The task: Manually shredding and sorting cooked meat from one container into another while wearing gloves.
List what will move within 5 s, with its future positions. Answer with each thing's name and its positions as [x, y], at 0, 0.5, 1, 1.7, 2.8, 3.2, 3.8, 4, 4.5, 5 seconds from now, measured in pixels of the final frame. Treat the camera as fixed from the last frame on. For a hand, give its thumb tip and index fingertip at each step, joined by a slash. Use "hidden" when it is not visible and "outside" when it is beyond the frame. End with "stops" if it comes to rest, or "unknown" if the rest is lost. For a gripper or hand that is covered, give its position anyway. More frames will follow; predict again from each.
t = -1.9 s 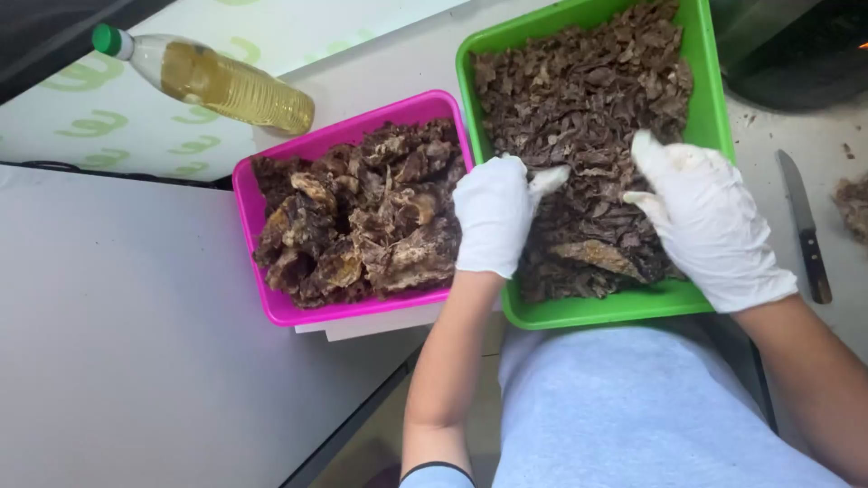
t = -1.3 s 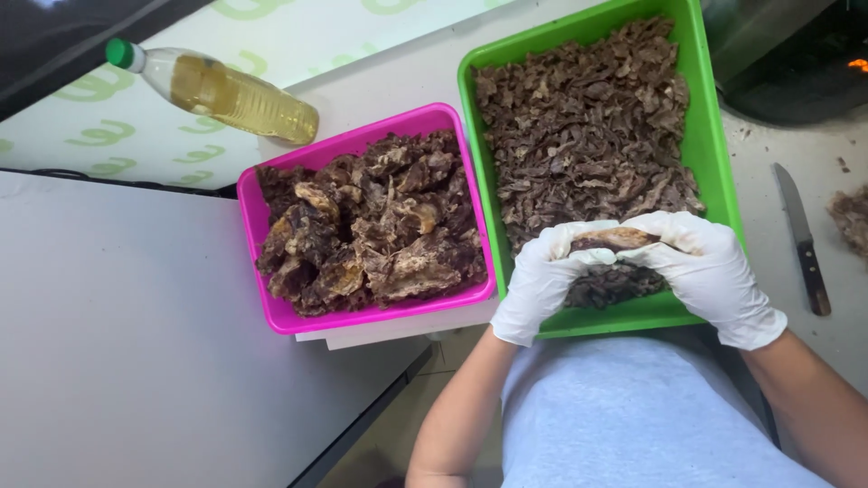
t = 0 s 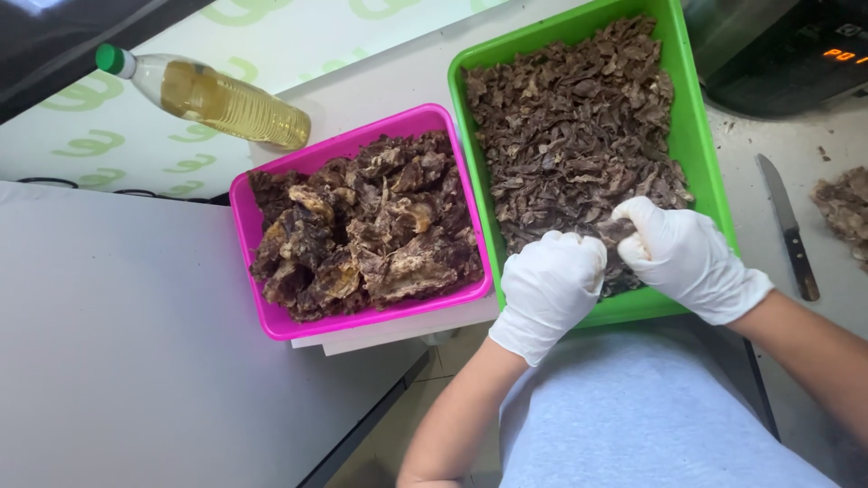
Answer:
brown chunk of cooked meat: [612, 233] [680, 188] [600, 209] [583, 238] stops
left hand: [594, 253]/[590, 262] [558, 239]/[563, 231] [622, 221]/[613, 208] [547, 176]/[550, 189] [614, 225]/[587, 225] [557, 200]/[548, 202] [595, 190]/[579, 186] [601, 190]/[585, 190] [565, 169]/[577, 158] [595, 197]/[599, 163]
right hand: [631, 230]/[620, 218] [670, 186]/[634, 185] [615, 227]/[606, 216] [650, 221]/[627, 215] [621, 202]/[625, 200] [662, 195]/[668, 213] [604, 212]/[609, 192] [609, 213]/[617, 196] [652, 155]/[636, 141] [597, 202]/[603, 184]

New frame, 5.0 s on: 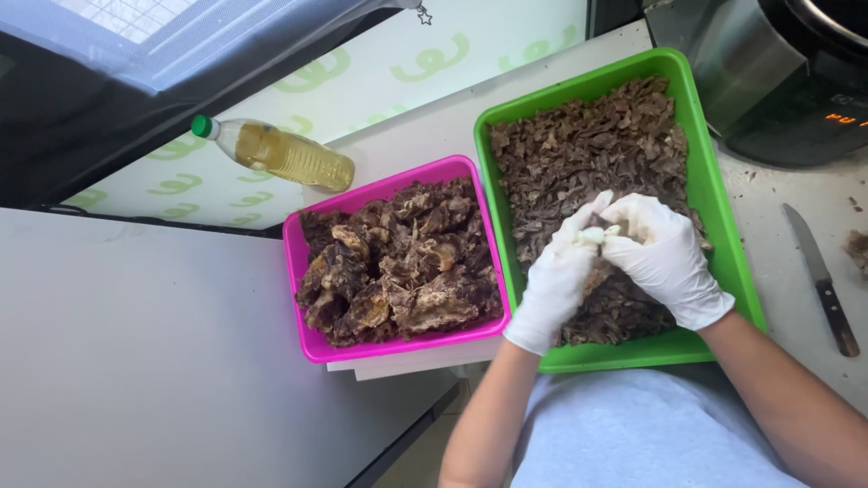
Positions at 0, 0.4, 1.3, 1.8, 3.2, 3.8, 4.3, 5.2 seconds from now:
brown chunk of cooked meat: [597, 277] [597, 277] [597, 277] [597, 277] [597, 277] [597, 277] [605, 271] [620, 260]
left hand: [598, 237]/[603, 205] [597, 244]/[593, 229] [625, 234]/[622, 226] [542, 197]/[546, 210] [595, 229]/[607, 230] [578, 221]/[563, 230] [605, 255]/[573, 274] [625, 288]/[617, 298]
right hand: [601, 242]/[606, 225] [610, 245]/[609, 229] [633, 226]/[629, 224] [629, 255]/[646, 275] [607, 245]/[607, 230] [619, 177]/[611, 202] [622, 204]/[609, 181] [615, 204]/[609, 231]

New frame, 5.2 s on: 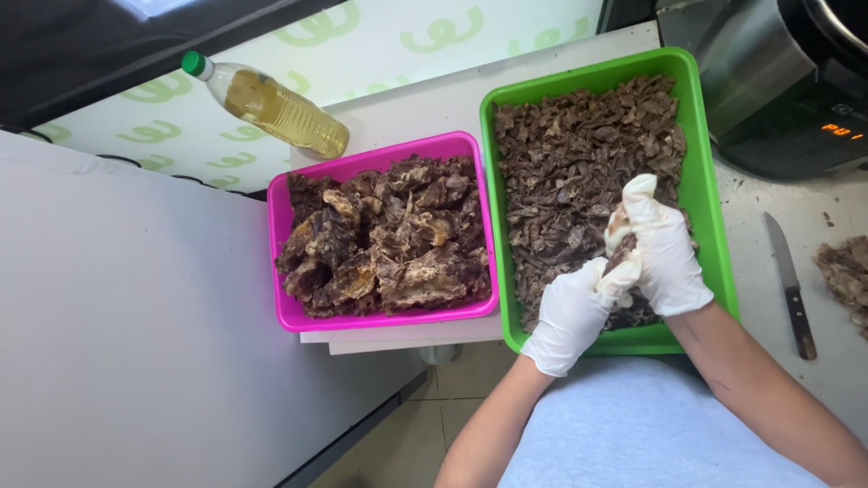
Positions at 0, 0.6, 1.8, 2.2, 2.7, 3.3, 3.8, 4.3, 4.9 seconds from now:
brown chunk of cooked meat: [621, 249] [587, 232] [608, 226] [606, 239] [600, 260] [602, 254] [588, 271] [601, 239] [615, 268]
left hand: [633, 272]/[621, 284] [569, 257]/[589, 275] [615, 248]/[596, 238] [594, 240]/[587, 228] [620, 269]/[610, 257] [589, 251]/[597, 246] [562, 208]/[574, 228] [568, 205]/[589, 238] [610, 254]/[615, 280]
right hand: [628, 190]/[617, 217] [612, 140]/[602, 167] [632, 241]/[633, 219] [620, 247]/[616, 226] [606, 268]/[606, 249] [601, 276]/[600, 253] [607, 307]/[619, 317] [611, 255]/[609, 213] [617, 259]/[629, 262]

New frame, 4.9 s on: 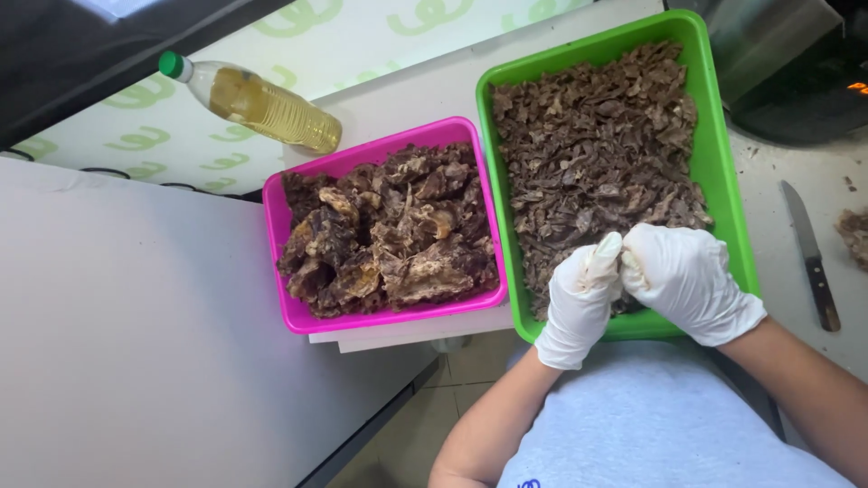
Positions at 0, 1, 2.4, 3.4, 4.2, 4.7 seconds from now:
brown chunk of cooked meat: [620, 260] hidden [602, 270] [623, 243] [636, 249] [596, 214]
left hand: [614, 246]/[620, 272] [598, 265]/[601, 248] [570, 223]/[555, 234] [639, 252]/[631, 240] [615, 214]/[610, 230] [568, 190]/[581, 200]
right hand: [621, 252]/[633, 254] [593, 272]/[581, 244] [671, 193]/[667, 179] [633, 257]/[620, 231] [661, 256]/[644, 253] [686, 222]/[634, 188]

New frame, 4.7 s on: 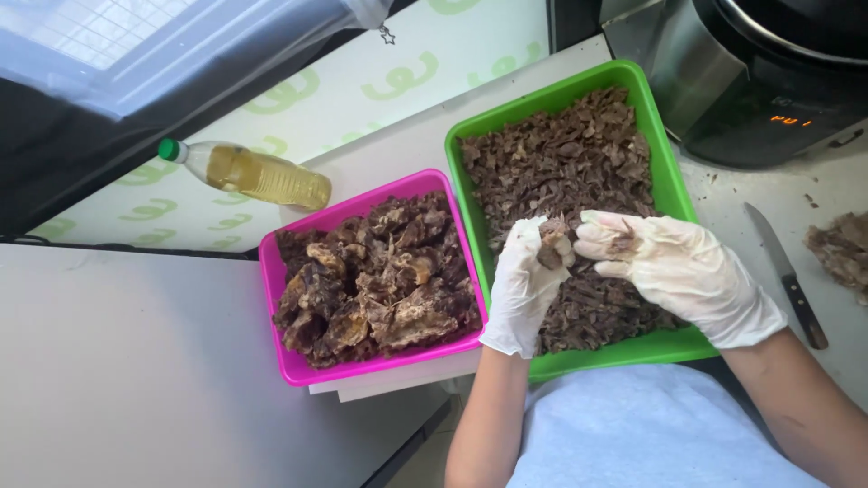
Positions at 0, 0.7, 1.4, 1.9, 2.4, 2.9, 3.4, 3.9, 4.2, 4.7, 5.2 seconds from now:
brown chunk of cooked meat: [556, 241] [577, 246] [568, 270] [561, 261] [554, 252] [592, 264] [559, 271] [626, 235] [602, 232] [624, 262] [597, 268]
left hand: [529, 221]/[543, 229] [579, 254]/[584, 248] [521, 240]/[572, 263] [550, 274]/[560, 293] [567, 259]/[564, 232] [583, 283]/[588, 278] [570, 276]/[568, 272] [563, 282]/[558, 282] [607, 245]/[594, 229] [621, 275]/[621, 272] [591, 273]/[588, 271]
right hand: [634, 243]/[590, 215] [584, 253]/[577, 239] [585, 266]/[580, 255] [629, 197]/[618, 196] [588, 253]/[579, 269] [606, 248]/[591, 239] [576, 273]/[561, 249] [631, 219]/[624, 219] [615, 242]/[614, 233] [631, 272]/[629, 256] [613, 274]/[597, 256]

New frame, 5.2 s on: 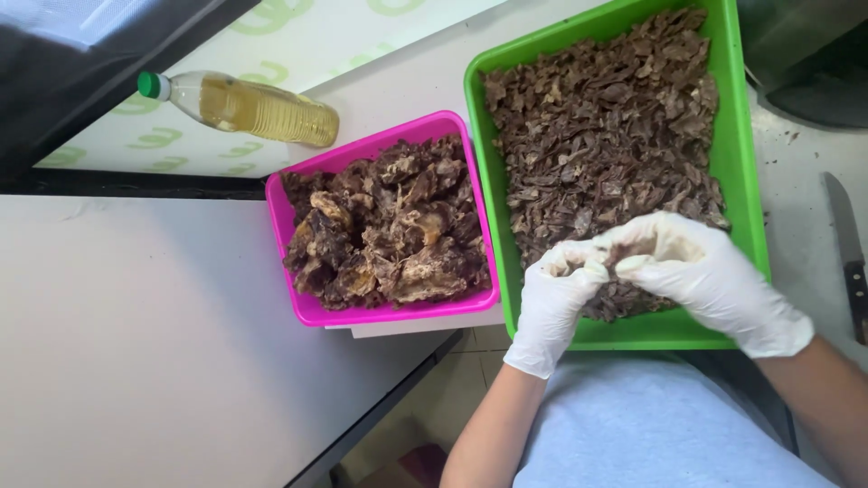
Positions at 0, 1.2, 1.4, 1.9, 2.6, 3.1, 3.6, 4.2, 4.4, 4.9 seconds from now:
brown chunk of cooked meat: [613, 258] [570, 252] [595, 248] [595, 253] [595, 222] [696, 152] [645, 195] [591, 240] stops
left hand: [605, 262]/[602, 258] [520, 220]/[586, 230] [570, 254]/[590, 229] [606, 273]/[601, 257] [583, 218]/[588, 211] [583, 264]/[613, 267] [611, 248]/[608, 238] [558, 210]/[573, 242] [568, 222]/[593, 244] [549, 219]/[586, 227]
right hand: [630, 268]/[616, 244] [572, 270]/[569, 249] [594, 250]/[592, 243] [599, 225]/[603, 226] [623, 234]/[616, 220] [714, 171]/[683, 169] [616, 239]/[602, 233] [598, 242]/[589, 233] [582, 255]/[593, 231] [641, 210]/[616, 221]

